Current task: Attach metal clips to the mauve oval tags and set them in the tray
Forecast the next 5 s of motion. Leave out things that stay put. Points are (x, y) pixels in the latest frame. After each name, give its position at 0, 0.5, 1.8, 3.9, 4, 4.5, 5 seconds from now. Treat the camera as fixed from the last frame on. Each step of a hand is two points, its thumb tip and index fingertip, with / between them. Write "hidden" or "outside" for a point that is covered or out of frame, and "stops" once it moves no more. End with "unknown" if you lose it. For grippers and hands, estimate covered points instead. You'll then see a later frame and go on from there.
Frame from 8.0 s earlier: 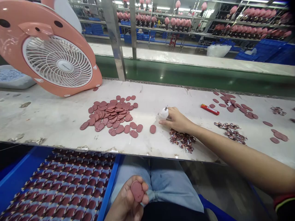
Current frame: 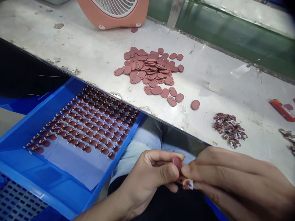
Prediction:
mauve oval tag: (177, 165) (173, 160) (159, 158) (80, 157) (80, 149) hidden hidden
small metal clip: (188, 183) (179, 172) (164, 165) hidden hidden hidden hidden
left hand: (183, 167)/(182, 161) (177, 158)/(179, 162) (156, 151)/(172, 155) (88, 151)/(86, 151) (88, 145)/(86, 143) (198, 110)/(201, 102) (186, 103)/(191, 101)
right hand: (197, 182)/(183, 177) (189, 172)/(178, 169) (173, 167)/(164, 164) unknown

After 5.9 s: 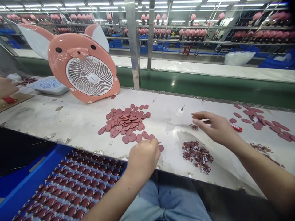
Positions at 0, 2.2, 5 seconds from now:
clear glue bottle with needle tip: (179, 115) hidden (170, 142)
left hand: (156, 148)/(160, 151) outside/(136, 199) unknown

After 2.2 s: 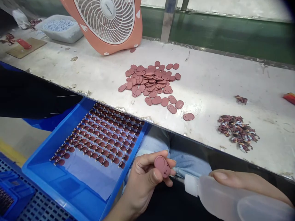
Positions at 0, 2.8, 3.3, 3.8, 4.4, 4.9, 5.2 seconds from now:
mauve oval tag: (162, 166) hidden hidden (186, 166) (185, 174) (183, 173) (182, 172)
small metal clip: hidden hidden (260, 151) (259, 157) (197, 174) (193, 177) (192, 179)

